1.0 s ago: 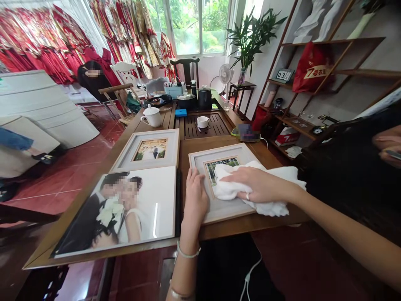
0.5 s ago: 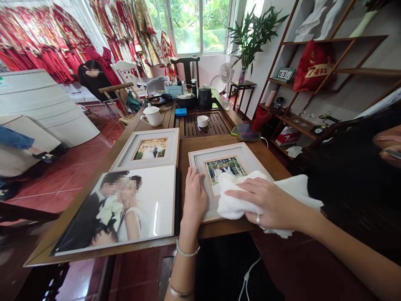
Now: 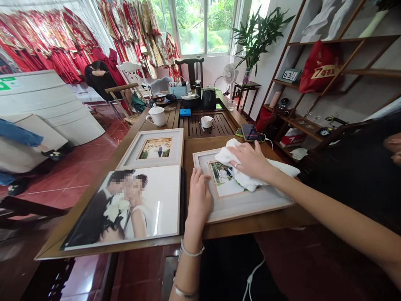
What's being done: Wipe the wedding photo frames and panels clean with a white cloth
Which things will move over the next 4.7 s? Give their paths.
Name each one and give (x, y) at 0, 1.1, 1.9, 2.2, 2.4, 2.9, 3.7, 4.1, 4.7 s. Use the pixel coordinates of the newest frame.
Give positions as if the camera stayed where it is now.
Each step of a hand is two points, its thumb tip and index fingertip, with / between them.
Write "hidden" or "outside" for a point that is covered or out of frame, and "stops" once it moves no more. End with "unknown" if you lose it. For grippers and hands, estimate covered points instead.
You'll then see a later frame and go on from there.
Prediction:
white cloth: (252, 167) (263, 203) (239, 155) (236, 171) (247, 183) (264, 209) (227, 170) (229, 178) (252, 210)
left hand: (202, 185)/(211, 180) (203, 183)/(211, 181) (204, 183)/(211, 182) (204, 182)/(211, 182) (203, 183)/(211, 185) (201, 186)/(210, 183) (205, 176)/(201, 165) (205, 173)/(189, 159) (208, 175)/(207, 169)
right hand: (232, 160)/(228, 150) (243, 221)/(226, 201) (218, 150)/(217, 140) (213, 169)/(208, 158) (223, 183)/(217, 171) (246, 228)/(227, 211) (207, 162)/(206, 151) (204, 169)/(200, 159) (234, 219)/(214, 207)

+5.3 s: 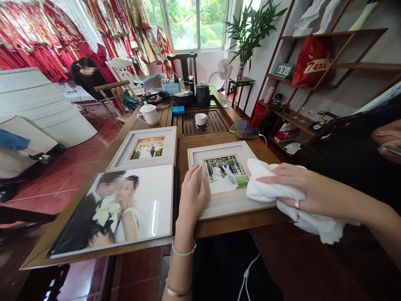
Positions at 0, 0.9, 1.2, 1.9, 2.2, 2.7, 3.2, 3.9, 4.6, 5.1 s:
white cloth: (294, 199) (251, 149) (247, 148) (287, 203) (283, 205) (247, 153) (260, 191) (251, 177) (245, 186) (268, 212)
left hand: (203, 178)/(204, 166) (198, 188)/(206, 174) (197, 189)/(206, 176) (197, 188)/(206, 177) (197, 189)/(207, 179) (196, 190)/(208, 181) (196, 189)/(207, 181) (197, 189)/(208, 183) (197, 184)/(204, 178) (195, 188)/(203, 177)
right hand: (278, 200)/(257, 183) (236, 144)/(234, 130) (231, 148)/(229, 135) (268, 200)/(246, 183) (261, 194)/(244, 179) (234, 146)/(229, 135) (240, 195)/(221, 181) (236, 171)/(224, 159) (226, 190)/(208, 177) (259, 212)/(228, 200)

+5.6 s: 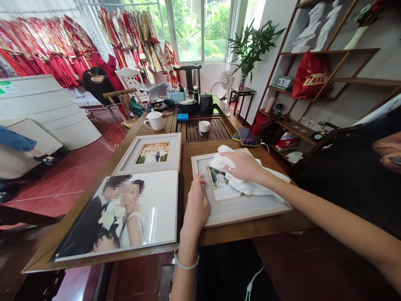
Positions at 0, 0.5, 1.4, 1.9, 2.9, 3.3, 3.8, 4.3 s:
white cloth: (246, 174) (226, 179) (289, 203) (252, 162) (251, 210) (236, 183) (224, 187) (276, 219)
left hand: (200, 193)/(208, 184) (200, 186)/(205, 182) (203, 190)/(205, 180) (201, 192)/(206, 180) (201, 193)/(206, 187) (202, 190)/(203, 185) (198, 193)/(203, 186) (197, 190)/(199, 185)
right hand: (227, 167)/(220, 155) (207, 175)/(197, 162) (276, 203)/(250, 196) (241, 158)/(230, 151) (258, 227)/(227, 225) (222, 181)/(207, 174) (203, 178)/(196, 164) (254, 223)/(226, 209)

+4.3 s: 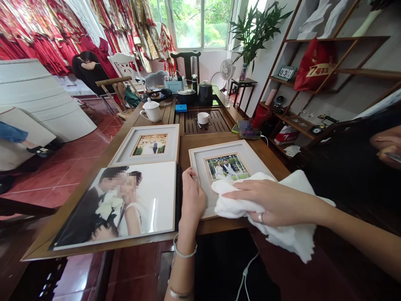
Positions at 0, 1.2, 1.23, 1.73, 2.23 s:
white cloth: (273, 209) (232, 185) (232, 186) (287, 213) hidden
left hand: (195, 181)/(197, 177) (192, 167)/(193, 172) (191, 166)/(193, 172) (204, 179)/(201, 169) (196, 175)/(191, 164)
right hand: (250, 213)/(224, 199) (202, 177)/(193, 166) (204, 180)/(194, 169) (274, 201)/(248, 189) unknown

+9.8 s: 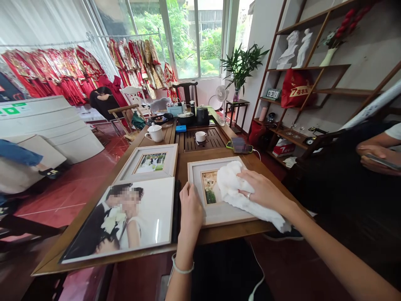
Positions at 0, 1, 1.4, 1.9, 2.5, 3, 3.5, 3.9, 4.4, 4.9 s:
white cloth: (244, 192) (235, 199) (248, 185) (238, 171) (250, 211) (242, 179) (226, 191) (247, 216) (239, 184) (226, 186)
right hand: (240, 189)/(235, 177) (237, 210)/(231, 198) (238, 181)/(236, 167) (228, 165)/(228, 154) (247, 210)/(245, 197) (233, 167)/(233, 156) (216, 191)/(212, 180) (243, 222)/(239, 214) (226, 173)/(221, 160) (213, 187)/(209, 172)

